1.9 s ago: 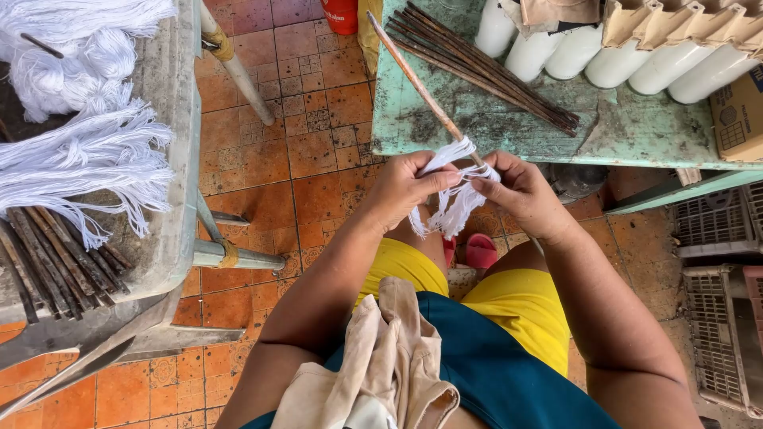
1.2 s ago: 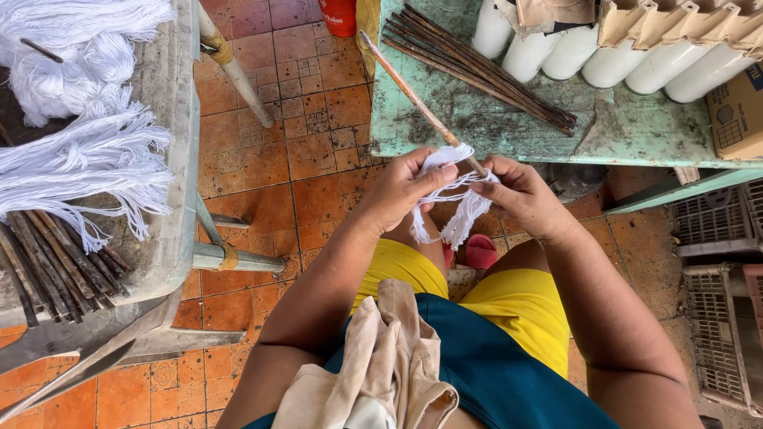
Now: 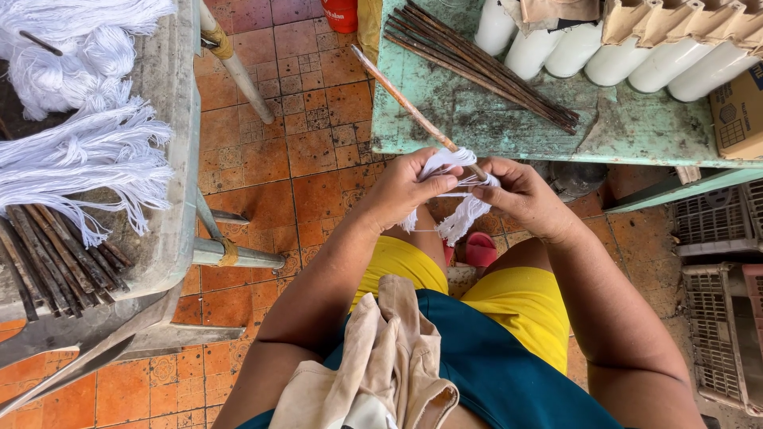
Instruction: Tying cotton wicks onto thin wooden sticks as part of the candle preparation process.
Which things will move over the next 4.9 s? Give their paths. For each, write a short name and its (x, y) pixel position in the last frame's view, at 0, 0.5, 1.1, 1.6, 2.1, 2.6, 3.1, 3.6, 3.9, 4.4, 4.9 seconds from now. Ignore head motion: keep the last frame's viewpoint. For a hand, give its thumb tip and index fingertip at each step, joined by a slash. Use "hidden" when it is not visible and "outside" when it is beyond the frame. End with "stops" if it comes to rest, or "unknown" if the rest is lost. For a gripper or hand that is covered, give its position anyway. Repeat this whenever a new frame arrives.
light brown wooden stick: (453, 148) (455, 145) (459, 138) (462, 138) (472, 193) (462, 216) (488, 222) (507, 203) (516, 207) (506, 209) (476, 224)
white cotton wick bundle: (471, 207) (471, 207) (473, 207) (470, 208) (469, 234) (454, 247) (488, 259) (514, 239) (521, 243) (513, 265) (480, 297)
small bunch of white wicks: (441, 161) (444, 165) (442, 156) (430, 143) (402, 171) (468, 187) (482, 197) (529, 148) (540, 151) (524, 175) (460, 218)
thin dark wooden stick: hidden hidden hidden hidden hidden hidden hidden hidden (512, 55) outside (287, 49)
left hand: (459, 176)/(457, 171) (460, 185)/(458, 182) (449, 163)/(446, 172) (439, 145)/(441, 145) (384, 192)/(381, 196) (425, 129)/(436, 152) (421, 90)/(470, 112) (477, 60)/(491, 50) (476, 69)/(488, 63) (385, 9)/(349, 21) (315, 29)/(279, 52)
right hand: (469, 188)/(475, 190) (472, 187)/(477, 190) (473, 182)/(469, 171) (461, 183)/(469, 187) (484, 194)/(471, 210) (463, 218)/(458, 230) (485, 193)/(471, 188) (506, 191)/(503, 181) (516, 194)/(506, 156) (513, 211)/(489, 180) (490, 228)/(456, 202)

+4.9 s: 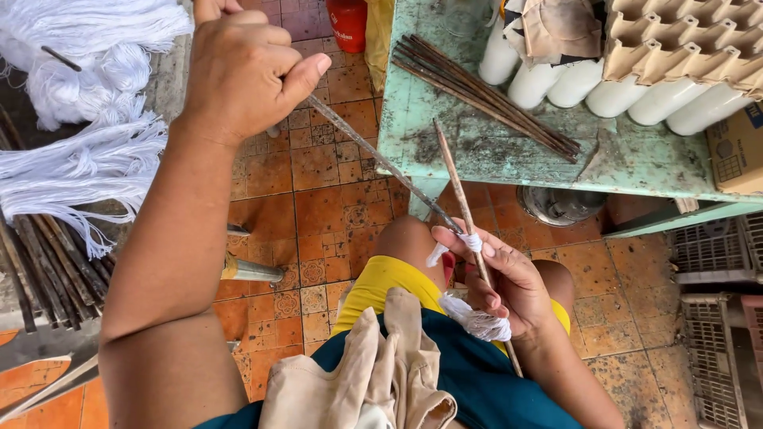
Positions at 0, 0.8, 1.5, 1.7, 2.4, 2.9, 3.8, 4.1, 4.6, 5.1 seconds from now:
light brown wooden stick: (475, 248) (470, 246) (448, 252) (435, 252) (470, 231) (441, 218) (489, 123) (496, 116) (456, 75) (415, 149)
white cotton wick bundle: (477, 321) (473, 317) (447, 300) (441, 299) (457, 267) (438, 254) (483, 182) (485, 181) (484, 161) (451, 209)
small bunch of white wicks: (459, 244) (448, 243) (386, 166) (276, 100) (43, 150) (21, 161) hidden hidden hidden hidden
thin dark wooden stick: (304, 94) (351, 143) (303, 154) (169, 109) outside outside outside outside hidden hidden
beige cloth: (370, 372) (370, 372) (370, 372) (370, 372) (370, 372) (370, 372) (536, 384) (501, 382) (449, 380) (402, 378)
left hand: (325, 57)/(289, 76) (386, 125)/(354, 135) (332, 192)/(334, 167) (227, 169)/(214, 144) (22, 205)/(3, 184) (376, 133)/(400, 142) outside outside (455, 378)/(450, 372) (464, 172)/(471, 151)
right hand: (489, 252)/(456, 225) (514, 230)/(454, 217) (439, 232)/(433, 187) (426, 235)/(410, 201) (456, 193)/(444, 168) (443, 256)/(442, 182) (537, 203)/(527, 166) (546, 204)/(533, 169) (547, 176)/(524, 148) (501, 197)/(477, 174)

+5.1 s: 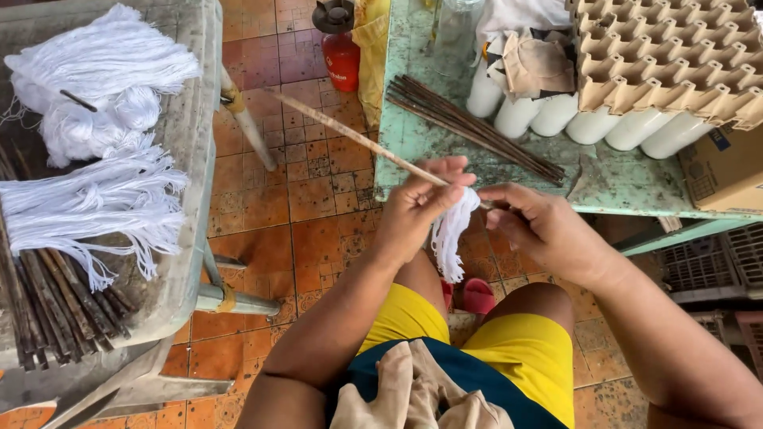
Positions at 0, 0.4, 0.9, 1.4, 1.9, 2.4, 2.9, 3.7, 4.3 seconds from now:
light brown wooden stick: (417, 172) (442, 155) (459, 147) (456, 151) (458, 147) (457, 150) (461, 154) (458, 157) (448, 159)
white cotton wick bundle: (453, 226) (464, 223) (473, 221) (468, 232) (474, 229) (469, 228) (467, 235) stops
left hand: (464, 192)/(470, 172) (467, 215)/(464, 202) (475, 221)/(466, 192) (468, 216)/(465, 207) (462, 207)/(463, 209) (458, 207)/(460, 210) (473, 220)/(469, 216) (465, 217)/(463, 214) (467, 220)/(465, 214)
right hand: (499, 214)/(476, 193) (474, 206)/(469, 198) (479, 207)/(481, 212) (474, 207)/(477, 211) (478, 212)/(483, 218) (473, 219)/(481, 227) (475, 219)/(484, 227) (475, 219)/(481, 229) (482, 223)/(479, 207)

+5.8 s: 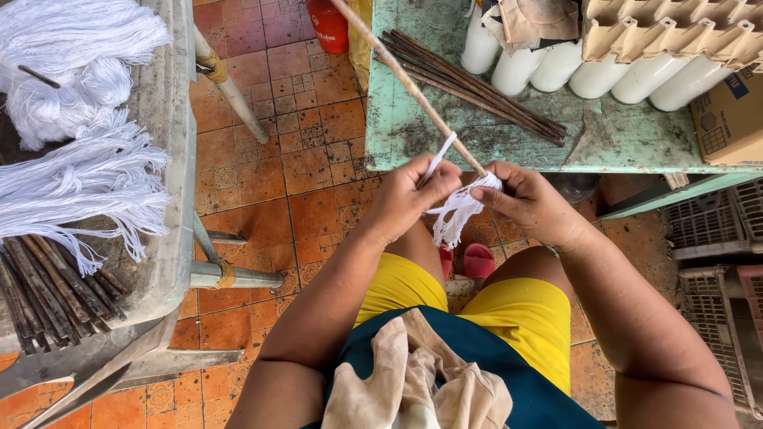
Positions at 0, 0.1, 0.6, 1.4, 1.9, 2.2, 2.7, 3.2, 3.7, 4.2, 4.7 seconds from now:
light brown wooden stick: (441, 125) (441, 127) (444, 126) (451, 123) (453, 123) (458, 122) (463, 120) (444, 125) (464, 120) (478, 121) (480, 122)
small bunch of white wicks: (438, 158) (444, 170) (428, 154) (431, 157) (440, 162) (443, 159) (449, 162) (437, 150) (443, 149) (454, 153) (454, 159)
left hand: (453, 181)/(454, 181) (466, 197)/(463, 192) (438, 164)/(435, 165) (446, 163)/(449, 163) (462, 185)/(460, 177) (459, 176)/(460, 174) (466, 182)/(460, 182) (439, 151)/(445, 157) (449, 161)/(448, 169) (455, 165)/(456, 173) (461, 178)/(448, 181)
right hand: (475, 188)/(479, 193) (474, 192)/(478, 197) (478, 193)/(477, 197) (477, 183)/(477, 185) (473, 187)/(470, 182) (476, 184)/(474, 184) (478, 184)/(475, 183) (475, 191)/(476, 195) (479, 179)/(472, 178) (473, 171)/(471, 176) (475, 175)/(475, 181)

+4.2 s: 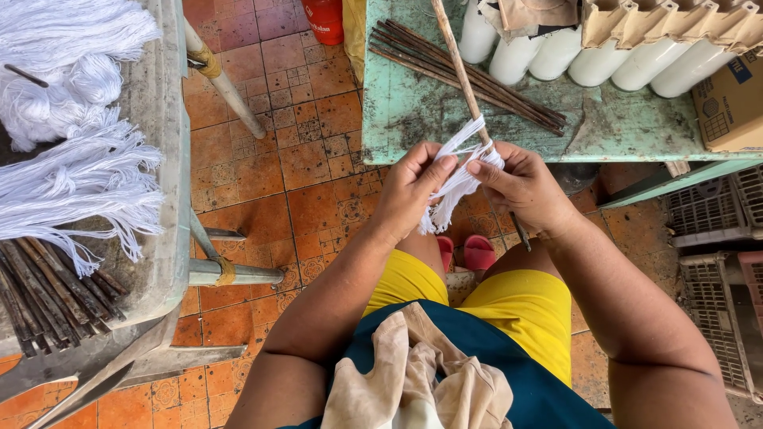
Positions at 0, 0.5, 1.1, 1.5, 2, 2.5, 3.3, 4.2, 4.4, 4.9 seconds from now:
light brown wooden stick: (475, 112) (477, 113) (477, 114) (480, 114) (483, 106) (426, 139) (437, 126) (438, 119) (442, 120) (446, 115)
white cotton wick bundle: (461, 186) (464, 190) (463, 194) (461, 195) (486, 185) (486, 206) (480, 202) (480, 195) (480, 200) (475, 195)
small bunch of white wicks: (451, 145) (451, 152) (451, 151) (456, 160) (440, 131) (432, 153) (448, 154) (446, 145) (415, 119) (447, 155)
left hand: (452, 158)/(453, 166) (458, 171)/(445, 175) (455, 163)/(454, 169) (471, 186)/(457, 182) (428, 188)/(425, 192) (460, 183)/(461, 115) (494, 188)/(486, 168) (467, 156)/(470, 160) (422, 127)/(432, 136) (476, 179)/(468, 176)
right hand: (471, 164)/(468, 169) (473, 168)/(473, 174) (476, 171)/(476, 176) (475, 167)/(475, 177) (511, 159)/(503, 166) (493, 176)/(488, 174) (491, 161)/(499, 173) (490, 156)/(496, 173) (493, 162)/(496, 181) (491, 169)/(492, 179)

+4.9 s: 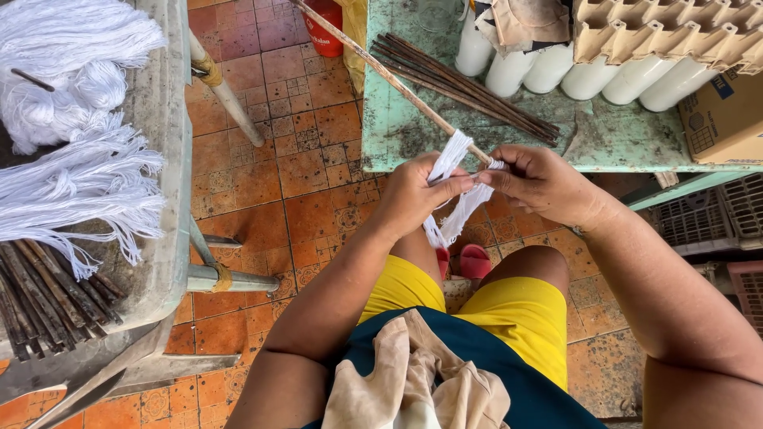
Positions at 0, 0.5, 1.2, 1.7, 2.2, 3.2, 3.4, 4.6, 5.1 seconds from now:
light brown wooden stick: (444, 125) (469, 163) (479, 232) (505, 217) (529, 208) (474, 213) (470, 218) (453, 236) (460, 200)
white cotton wick bundle: (471, 203) (486, 214) (473, 267) (501, 272) (520, 257) (484, 306) (479, 313) (456, 289) (468, 289)
small bunch of white wicks: (445, 163) (411, 160) (466, 207) (488, 195) (518, 192) (455, 228) (456, 242) (413, 147) (30, 173)
thin dark wooden stick: hidden hidden hidden hidden (462, 99) (302, 84) (303, 92) (397, 106) outside
left hand: (472, 186)/(464, 183) (390, 175)/(401, 159) (455, 151)/(463, 174) (447, 93)/(455, 85) (459, 100)/(457, 94) (330, 58)/(292, 87) (327, 60)/(293, 79) (346, 207)/(354, 189) outside
right hand: (487, 177)/(488, 186) (505, 187)/(486, 198) (486, 236)/(479, 243) (511, 212)/(501, 199) (535, 206)/(528, 172) (497, 237)/(464, 208) (488, 246)/(456, 217) (447, 205)/(432, 172) (465, 209)/(448, 190)

